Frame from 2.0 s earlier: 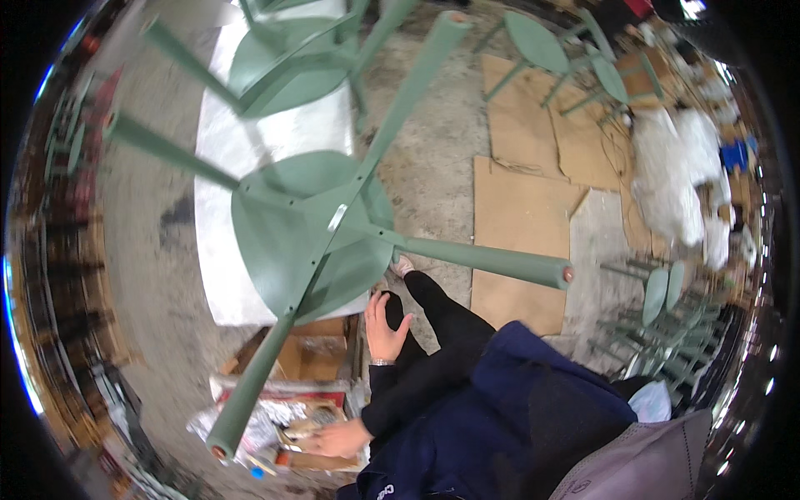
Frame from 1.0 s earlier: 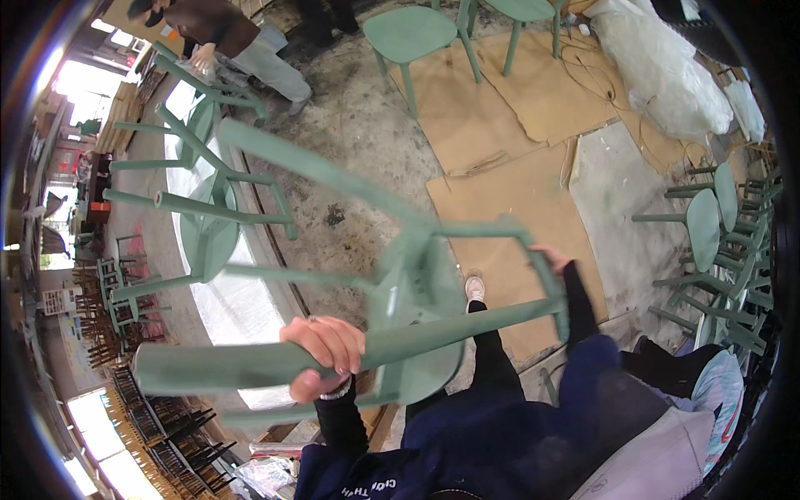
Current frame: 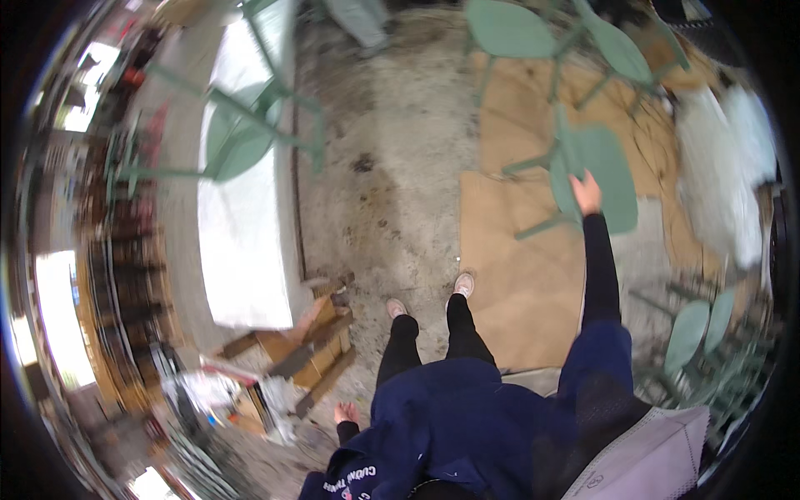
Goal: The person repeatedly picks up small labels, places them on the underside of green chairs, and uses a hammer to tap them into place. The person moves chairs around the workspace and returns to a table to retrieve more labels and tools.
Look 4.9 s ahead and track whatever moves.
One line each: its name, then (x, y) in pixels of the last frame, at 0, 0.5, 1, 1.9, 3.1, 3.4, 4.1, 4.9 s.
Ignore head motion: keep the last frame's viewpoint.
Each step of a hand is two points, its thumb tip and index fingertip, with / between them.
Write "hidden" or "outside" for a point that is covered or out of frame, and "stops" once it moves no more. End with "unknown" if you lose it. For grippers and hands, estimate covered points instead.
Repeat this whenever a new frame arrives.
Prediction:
green wooden chair: hidden (445, 454) (445, 454) (450, 453) (444, 468) (366, 438) (251, 224) (233, 135)
left hand: (337, 396)/(342, 396) (389, 381)/(390, 378) (461, 455)/(462, 456) outside (513, 462)/(512, 447) (461, 462)/(448, 450) (265, 267)/(274, 266) (256, 114)/(251, 122)
right hand: (570, 176)/(584, 168) (430, 288)/(426, 282) (448, 282)/(451, 278) (372, 385)/(373, 381) outside/(387, 495) (347, 434)/(338, 428) (231, 165)/(235, 159) (267, 68)/(279, 64)

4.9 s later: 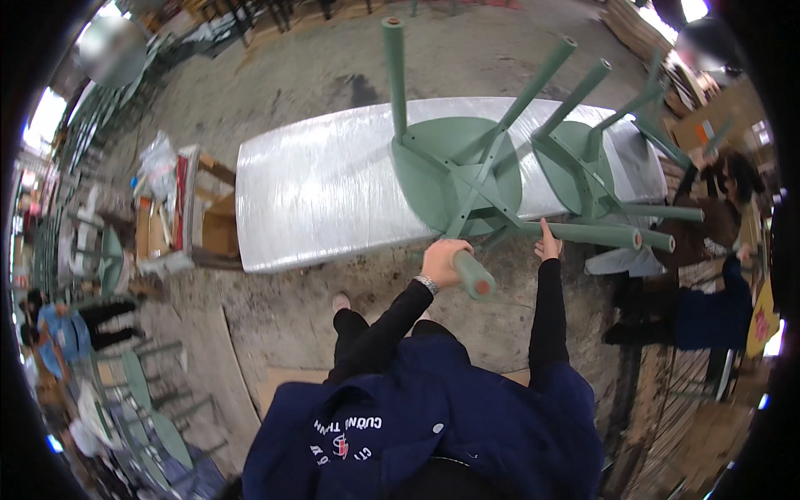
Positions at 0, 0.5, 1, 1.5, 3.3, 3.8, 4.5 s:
green wooden chair: (170, 439) (170, 439) (170, 439) (170, 439) (168, 455) (179, 453) (137, 454)
left hand: (471, 263)/(463, 253) (349, 315)/(337, 302) outside (149, 443)/(144, 438) (162, 466)/(169, 468) (188, 472)/(190, 472) (181, 483)/(180, 482)
right hand: (541, 223)/(545, 230) (416, 331)/(417, 327) (320, 307)/(324, 303) (259, 347)/(263, 344) (164, 408)/(167, 404) (176, 441)/(177, 434) (145, 453)/(136, 442)

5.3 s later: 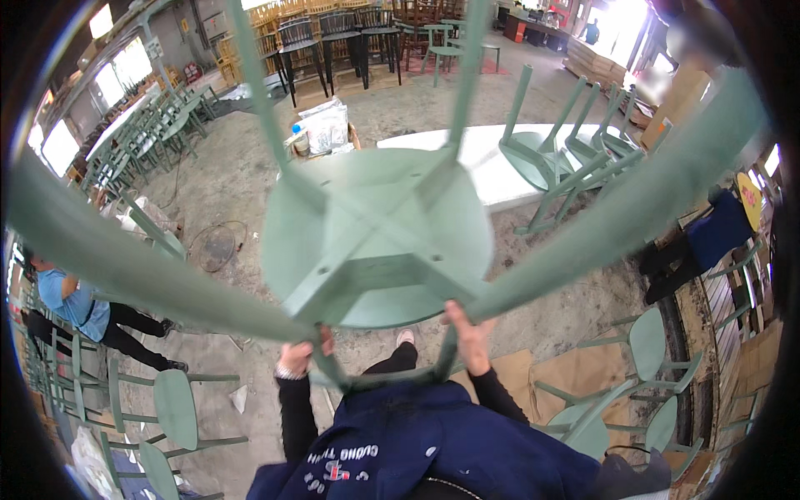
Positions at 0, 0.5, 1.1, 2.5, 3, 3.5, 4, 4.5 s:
green wooden chair: (375, 235) (486, 169) (462, 163) (445, 176) stops
hammer with pale wrapped handle: hidden hidden (383, 125) (325, 143) (313, 135) stops
small metal brand label: hidden hidden hidden (311, 188) (326, 172) (304, 182) (312, 168) (302, 183)
left hand: (301, 351)/(318, 329) (441, 210)/(441, 214) (501, 165)/(490, 163) (312, 190)/(310, 189) (324, 172)/(326, 172) (302, 179)/(302, 181) (311, 172)/(312, 171) (301, 180)/(300, 181)
right hand: (444, 305)/(452, 296) (530, 220)/(533, 223) (533, 175)/(535, 177) (364, 177)/(363, 173) (326, 165)/(328, 163) (332, 147)/(333, 145) (315, 162)/(318, 160) (336, 156)/(336, 153)

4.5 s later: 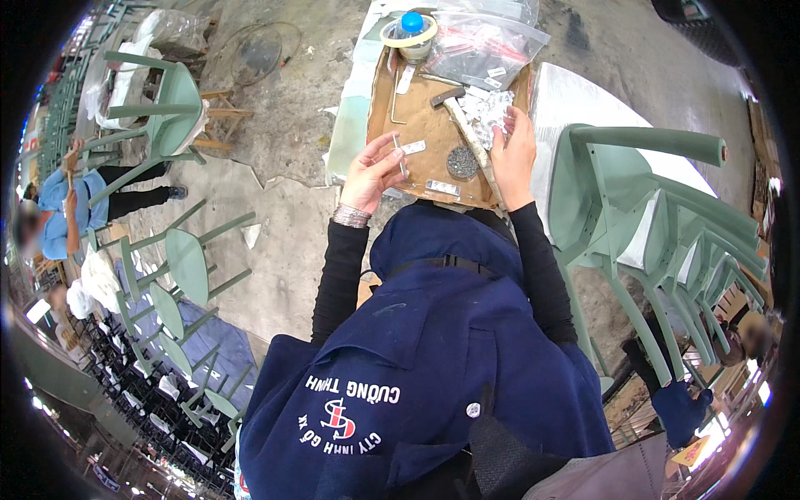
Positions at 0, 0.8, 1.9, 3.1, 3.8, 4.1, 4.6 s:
hammer with pale wrapped handle: (468, 134) (468, 134) (468, 134) (468, 134) (613, 249) (626, 319) (641, 326)
small metal brand label: (400, 155) (431, 177) (427, 160) (451, 174) (493, 182) (582, 237) (599, 260)
left hand: (400, 154)/(398, 137) (435, 175)/(433, 157) (410, 150)/(406, 148) (431, 183)/(428, 171) (468, 186)/(470, 178) (562, 236)/(564, 230) (585, 257)/(588, 253)
right hand: (487, 136)/(492, 127) (458, 167)/(459, 162) (459, 174)/(459, 169) (468, 169)/(465, 167) (552, 248)/(559, 247) (575, 309)/(575, 307) (595, 320)/(595, 316)

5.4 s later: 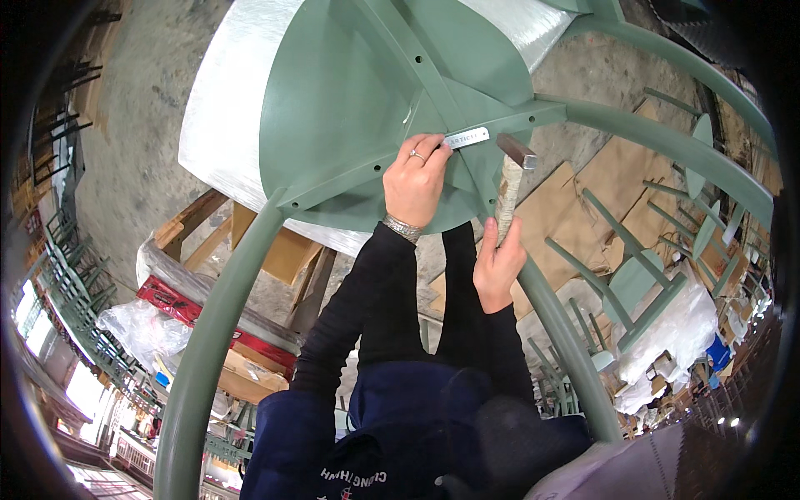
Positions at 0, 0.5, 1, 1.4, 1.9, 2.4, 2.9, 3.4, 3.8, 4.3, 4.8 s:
hammer with pale wrapped handle: (509, 191) (498, 178) (473, 189) (497, 202) (525, 206) (498, 179) (503, 251) (518, 294) (496, 300) (465, 306) (232, 438)
small metal brand label: (466, 137) (462, 139) (464, 139) (450, 133) stops
left hand: (445, 155)/(446, 149) (445, 157)/(446, 149) (444, 158)/(437, 141) (411, 168)/(380, 142) (403, 126)/(400, 117) (407, 120)/(403, 123) (406, 110)/(408, 103) (394, 109)/(395, 104) (409, 107)/(412, 101) (371, 309)/(364, 310) (348, 377)/(343, 380)
right hand: (487, 219)/(496, 219) (484, 217)/(493, 211) (470, 226)/(481, 224) (470, 231)/(483, 231) (500, 234)/(502, 234) (486, 210)/(492, 207) (488, 280)/(498, 273) (522, 309)/(532, 292) (514, 303)/(518, 290) (477, 288)/(486, 274) (255, 373)/(241, 365)

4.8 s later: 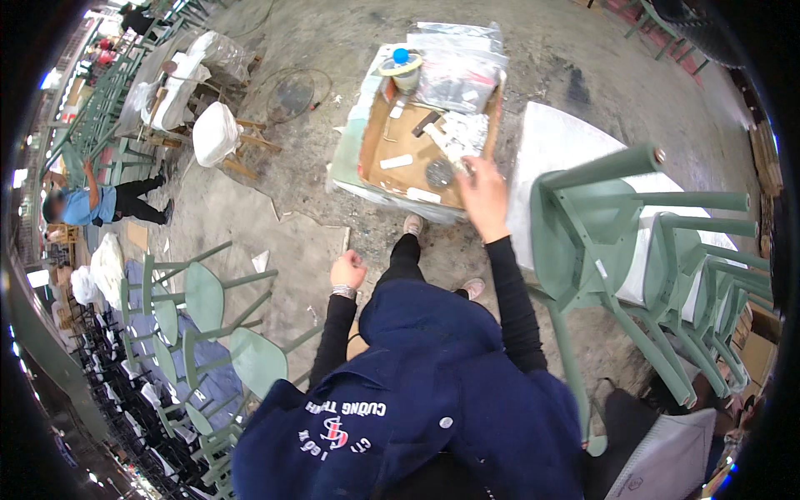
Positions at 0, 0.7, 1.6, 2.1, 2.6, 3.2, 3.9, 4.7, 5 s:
hammer with pale wrapped handle: (448, 147) (420, 104) stops
small metal brand label: (396, 161) (396, 161) (399, 169) (383, 165) (391, 174) (377, 174) (322, 177) (405, 179) (404, 191)
left hand: (362, 262)/(356, 258) (366, 135)/(365, 139) (391, 160)/(405, 156) (373, 159)/(382, 149) (373, 159)/(386, 151) (364, 162)/(380, 154) (327, 170)/(322, 173) (399, 177)/(403, 163) (401, 171)/(403, 165)
right hand: (473, 177)/(480, 165) (473, 136)/(474, 125) (402, 150)/(405, 145) (390, 153)/(395, 144) (395, 160)/(396, 154) (377, 154)/(379, 148) (442, 181)/(447, 179) (406, 173)/(408, 171) (424, 180)/(428, 182)

